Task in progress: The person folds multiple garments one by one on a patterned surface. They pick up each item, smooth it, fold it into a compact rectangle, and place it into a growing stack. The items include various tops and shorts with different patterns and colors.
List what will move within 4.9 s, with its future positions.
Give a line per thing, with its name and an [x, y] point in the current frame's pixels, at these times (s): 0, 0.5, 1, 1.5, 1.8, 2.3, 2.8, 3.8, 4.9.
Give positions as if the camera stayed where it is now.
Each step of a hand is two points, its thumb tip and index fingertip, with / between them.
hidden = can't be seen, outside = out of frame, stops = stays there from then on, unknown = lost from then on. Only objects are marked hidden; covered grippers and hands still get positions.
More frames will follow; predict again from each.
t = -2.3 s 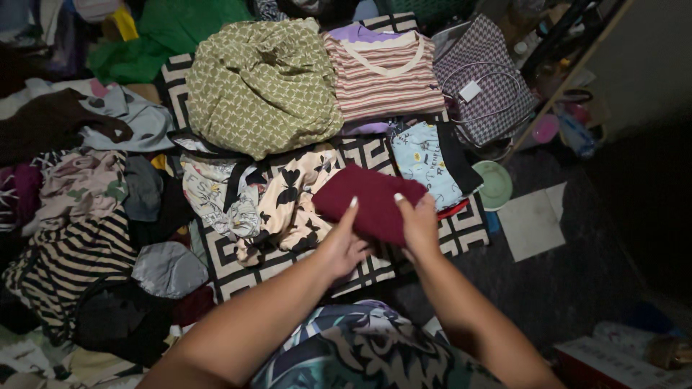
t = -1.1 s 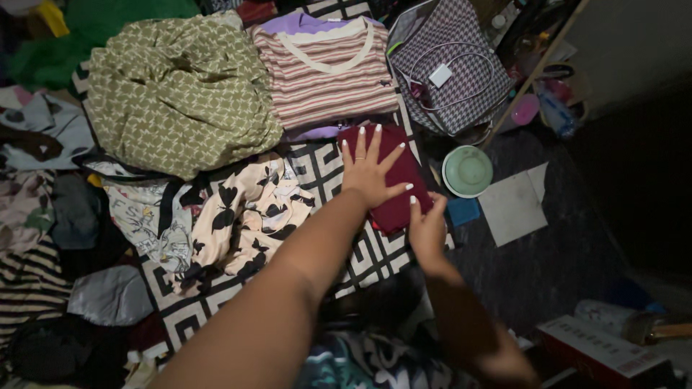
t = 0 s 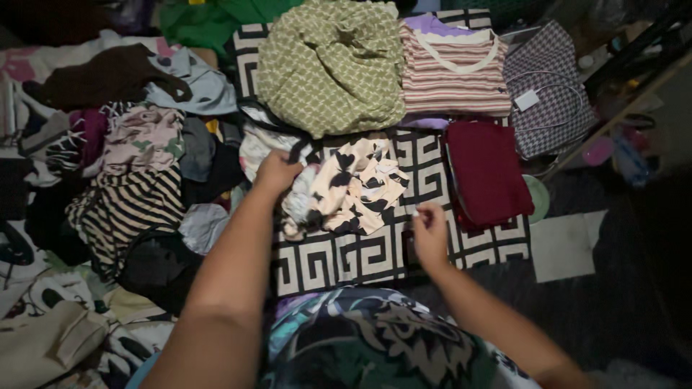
white printed boxer shorts with black waistband: [277, 157] [307, 191] [349, 140] [370, 132] [375, 139] [389, 144] [409, 129] [382, 150] [415, 168]
left hand: [299, 162]/[283, 157] [365, 141]/[395, 114] [330, 76]/[373, 80] [294, 83]/[298, 72] [305, 111]/[308, 102] [306, 116]/[300, 106] [391, 65]/[394, 59] [399, 111]/[415, 97] [385, 189]/[370, 185]
right hand: [414, 215]/[419, 209] [366, 147]/[372, 98] [419, 152]/[423, 134] [476, 147]/[477, 131] [464, 162]/[451, 149] [489, 145]/[487, 143] [484, 95]/[478, 104] [428, 167]/[437, 139] [476, 204]/[477, 188]

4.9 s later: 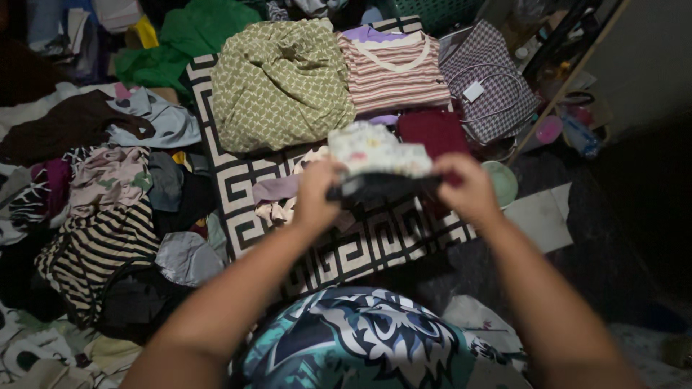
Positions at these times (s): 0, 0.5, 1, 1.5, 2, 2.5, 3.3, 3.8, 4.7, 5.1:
white printed boxer shorts with black waistband: [378, 162] [370, 218] [367, 208] [368, 200] [446, 140] [445, 138] [435, 148] stops
peach garment with black butterflies: [290, 194] [290, 194] [290, 194] [290, 194] [290, 194] [290, 194] [290, 194] [296, 177] [301, 194] [311, 211]
small mauve sock: [276, 189] [276, 189] [276, 189] [276, 189] [276, 189] [276, 189] [276, 189] [287, 174] [249, 178] [275, 181]
left hand: [354, 186]/[338, 184] [345, 257]/[345, 242] [336, 200]/[324, 193] [358, 216]/[364, 232] [420, 125]/[423, 120] [438, 145]/[440, 117] [431, 175]/[437, 142] [274, 185]/[272, 175] [241, 183]/[243, 185] [268, 190]/[277, 181]
right hand: [439, 185]/[437, 171] [417, 255]/[413, 243] [399, 196]/[405, 183] [390, 191]/[388, 189] [463, 158]/[473, 144] [452, 166]/[456, 142] [438, 176]/[450, 141] [343, 208]/[337, 188] [322, 208]/[316, 195] [300, 181]/[311, 157]

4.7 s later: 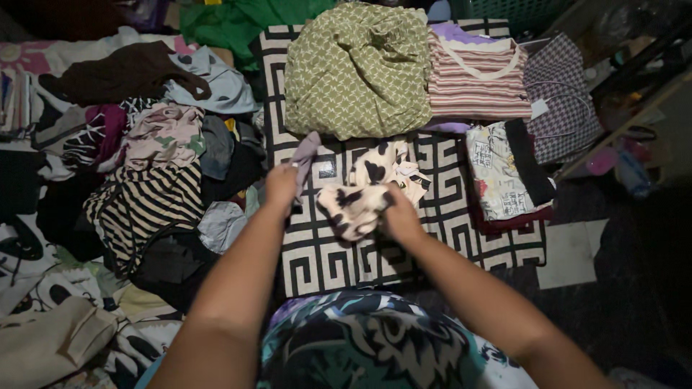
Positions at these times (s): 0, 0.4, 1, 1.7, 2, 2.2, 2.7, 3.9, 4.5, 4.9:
peach garment with black butterflies: [370, 192] [380, 211] stops
small mauve sock: [304, 160] [345, 174] [381, 189] [378, 188] [380, 184] [385, 185] [416, 179] [397, 183] [395, 171] [403, 187]
left hand: [296, 165]/[296, 166] [338, 182]/[347, 174] [364, 181]/[368, 178] [375, 183]/[378, 180] [357, 184]/[355, 177] [349, 173]/[354, 175] [376, 188]/[372, 169] [346, 141]/[368, 150] [364, 192]/[350, 182] [375, 208]/[381, 197]
right hand: [382, 208]/[375, 194] [373, 179]/[384, 156] [399, 177]/[414, 147] [401, 176]/[395, 180] [417, 168]/[399, 169] [423, 173]/[404, 169] [448, 160]/[430, 156] [453, 183]/[415, 184] [441, 190]/[427, 183] [440, 178]/[449, 178]

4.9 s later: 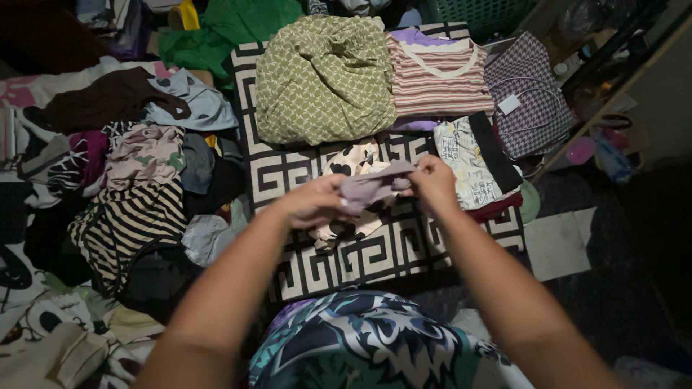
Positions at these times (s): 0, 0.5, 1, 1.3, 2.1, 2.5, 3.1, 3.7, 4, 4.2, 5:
small mauve sock: [375, 185] [360, 180] [363, 175] [364, 172] [385, 169] [377, 174] [379, 177] [300, 170] [279, 163] [282, 155] [283, 164]
left hand: [346, 205]/[352, 195] [315, 169]/[319, 158] [335, 171]/[357, 156] [331, 169]/[349, 150] [379, 155]/[384, 149] [365, 148]/[384, 156] [360, 158]/[384, 172] [303, 164]/[307, 156] [281, 162]/[269, 147] [288, 165]/[276, 144] [323, 234]/[322, 211]
right hand: [409, 172]/[417, 172] [402, 186]/[403, 178] [392, 180]/[378, 172] [396, 170]/[390, 166] [399, 138]/[395, 126] [387, 181]/[386, 172] [400, 174]/[396, 163] [383, 201]/[377, 192] [392, 207]/[385, 198] [392, 206]/[386, 196] [352, 255]/[358, 222]

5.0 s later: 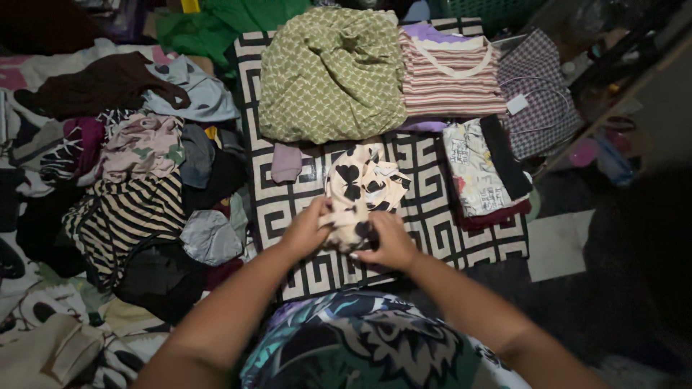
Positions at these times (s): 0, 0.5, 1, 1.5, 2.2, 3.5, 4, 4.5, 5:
peach garment with black butterflies: [360, 197] [386, 153] [392, 153] [378, 150] [385, 148] [410, 161] [385, 173] [392, 164] [371, 201]
left hand: [327, 230]/[326, 207] [393, 182]/[392, 159] [355, 130]/[351, 121] [305, 113]/[319, 95] [305, 117]/[301, 98] [407, 163]/[406, 131] [394, 141]/[405, 126] [352, 186]/[347, 182] [337, 241]/[341, 233]
right hand: [357, 253]/[364, 220] [402, 172]/[408, 151] [433, 159]/[452, 123] [452, 169]/[445, 144] [475, 132]/[471, 121] [422, 139]/[416, 131] [426, 171]/[433, 120] [434, 191]/[439, 180] [415, 249]/[408, 237]

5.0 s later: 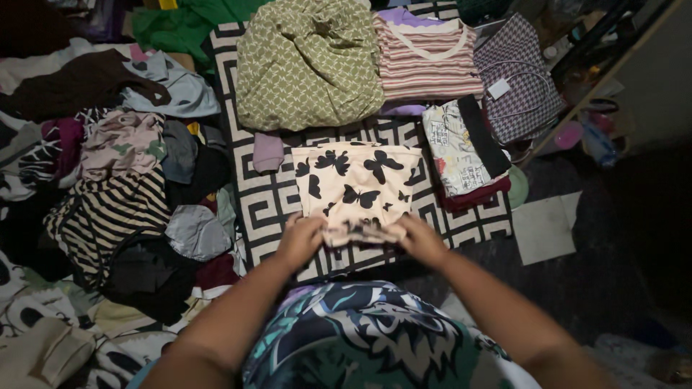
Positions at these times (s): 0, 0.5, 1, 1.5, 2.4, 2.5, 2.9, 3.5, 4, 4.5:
peach garment with black butterflies: [356, 191] [358, 171] [357, 170] [360, 170] [349, 79] [331, 43] [306, 24] [304, 33] stops
bunch of magenta and zebra-print clothes: [55, 147] [55, 147] [55, 147] [55, 147] [55, 147] [55, 147] [55, 147] [55, 147] [55, 147] [72, 129]
left hand: [321, 232]/[326, 224] [317, 153]/[314, 154] [355, 188]/[361, 161] [343, 176]/[324, 149] [293, 93]/[287, 70] [273, 58]/[266, 35] [270, 42]/[226, 14] [297, 23]/outside [171, 86]/[148, 61] [83, 137]/[23, 112]
right hand: [400, 237]/[392, 226] [398, 157]/[402, 151] [364, 187]/[357, 167] [373, 180]/[390, 148] [408, 77]/[426, 46] [392, 40]/[414, 5] [354, 16]/outside [307, 33]/outside [326, 92]/[323, 76] [312, 180]/[307, 180]

